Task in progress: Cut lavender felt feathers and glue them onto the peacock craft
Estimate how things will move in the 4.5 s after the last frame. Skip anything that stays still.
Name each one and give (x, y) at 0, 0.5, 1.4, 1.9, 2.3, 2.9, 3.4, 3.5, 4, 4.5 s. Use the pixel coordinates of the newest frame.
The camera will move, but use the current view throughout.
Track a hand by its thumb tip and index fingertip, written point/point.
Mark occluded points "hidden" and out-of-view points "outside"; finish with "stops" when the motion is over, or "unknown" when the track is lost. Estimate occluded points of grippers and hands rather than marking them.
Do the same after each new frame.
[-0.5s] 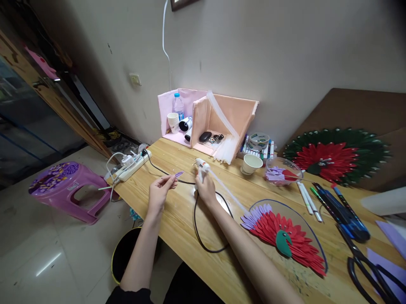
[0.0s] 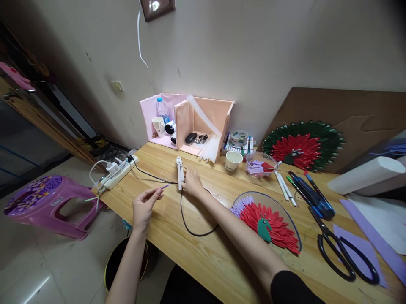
red and lavender peacock craft: (266, 222) (266, 222) (266, 222) (262, 218) (259, 219) stops
lavender felt feather: (165, 187) (233, 201) (237, 192) (237, 201) (239, 194) (246, 196) (248, 197) (248, 198) stops
left hand: (162, 191)/(160, 188) (230, 203)/(228, 199) (239, 193)/(233, 185) (237, 201)/(230, 194) (237, 193)/(232, 188) (245, 191)/(246, 189) (248, 194)/(250, 192) (249, 194)/(251, 193) (248, 196)/(253, 196) (248, 198)/(254, 197)
right hand: (180, 180)/(185, 170) (307, 215)/(304, 205) (300, 225)/(296, 221) (292, 213)/(290, 209) (276, 202)/(270, 201) (258, 205)/(256, 205) stops

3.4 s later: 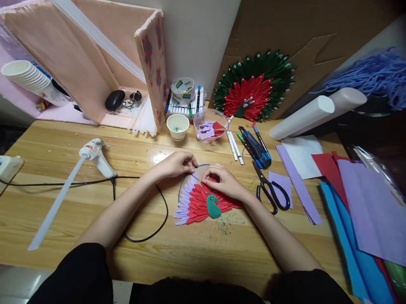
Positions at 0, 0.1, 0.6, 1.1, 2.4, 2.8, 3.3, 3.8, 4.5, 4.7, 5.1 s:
left hand: (195, 172)/(198, 168) (196, 172)/(198, 169) (196, 174)/(201, 171) (196, 175)/(202, 173) (197, 175)/(201, 173) (197, 175)/(199, 174) (198, 178)/(200, 180) stops

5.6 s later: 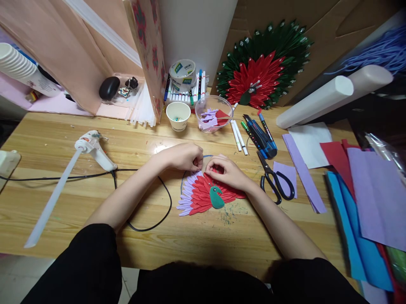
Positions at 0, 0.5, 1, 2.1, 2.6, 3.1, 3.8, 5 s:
red and lavender peacock craft: (209, 188) (210, 188) (210, 188) (216, 195) (230, 185) (241, 173) (248, 165) (220, 176)
left hand: (196, 168)/(199, 170) (199, 172)/(201, 173) (199, 172)/(201, 174) (193, 210)/(181, 181) (201, 200)/(187, 170) (214, 179)/(211, 171) (201, 172)/(200, 172) (210, 193)/(215, 188)
right hand: (207, 172)/(208, 174) (207, 172)/(208, 174) (207, 172)/(208, 174) (247, 179)/(242, 176) (260, 180)/(256, 164) (267, 176)/(265, 161) (272, 174)/(272, 162) (266, 178)/(265, 174)

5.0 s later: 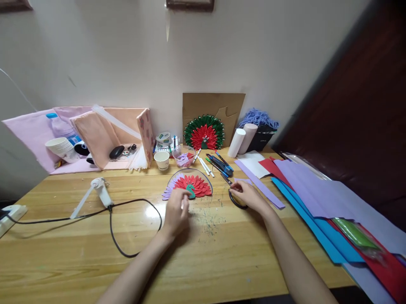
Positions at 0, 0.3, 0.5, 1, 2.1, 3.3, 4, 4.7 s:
black scissors: (232, 191) (232, 187) (232, 187) (248, 180) (237, 183) (221, 200) stops
small lavender felt sheet: (244, 184) (244, 184) (244, 184) (244, 184) (210, 177) (202, 170) stops
left hand: (186, 197)/(190, 195) (219, 211)/(225, 213) (223, 206)/(228, 209) (224, 205)/(228, 209) (217, 180)/(213, 185) (210, 173)/(208, 176) (210, 173)/(207, 176) (205, 169)/(202, 174)
right hand: (230, 188)/(230, 187) (238, 193)/(240, 189) (238, 193)/(239, 188) (247, 184)/(249, 184) (231, 179)/(227, 187) (230, 196)/(211, 209) (234, 197)/(216, 209) (227, 200)/(215, 212)

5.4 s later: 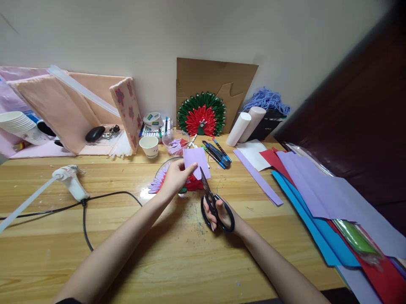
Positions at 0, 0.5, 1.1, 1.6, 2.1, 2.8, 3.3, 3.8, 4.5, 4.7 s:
small lavender felt sheet: (196, 163) (199, 164) (201, 164) (204, 160) (210, 163) (214, 170) (210, 176) (213, 176) stops
left hand: (200, 165)/(194, 171) (199, 164)/(193, 172) (202, 165)/(196, 172) (208, 174)/(200, 178) (204, 167)/(197, 168) (204, 171)/(199, 166) (199, 166)/(193, 161) (203, 165)/(194, 164) (206, 167)/(199, 173) (208, 169)/(200, 175)

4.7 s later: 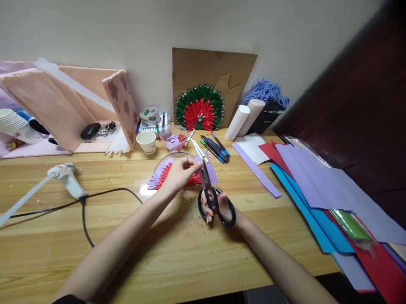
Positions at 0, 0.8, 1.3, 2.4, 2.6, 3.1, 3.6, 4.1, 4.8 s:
black scissors: (211, 194) (211, 194) (212, 195) (214, 193) (214, 193) (230, 182) (232, 179) (234, 175) (234, 175)
small lavender felt piece: (199, 160) (199, 160) (199, 158) (207, 165) (207, 166) (203, 166) (209, 175) (214, 178) (218, 182)
left hand: (206, 163)/(199, 170) (206, 162)/(199, 168) (203, 163)/(197, 164) (211, 170)/(206, 169) (211, 169)/(205, 168) (207, 164)/(202, 172) (211, 175)/(208, 174) (215, 179)/(214, 178) (218, 182)/(216, 183)
right hand: (226, 195)/(205, 204) (216, 195)/(207, 203) (224, 190)/(204, 204) (223, 193)/(205, 200) (220, 193)/(207, 200) (217, 177)/(222, 186) (228, 176)/(230, 171) (217, 181)/(214, 178) (220, 183)/(220, 184)

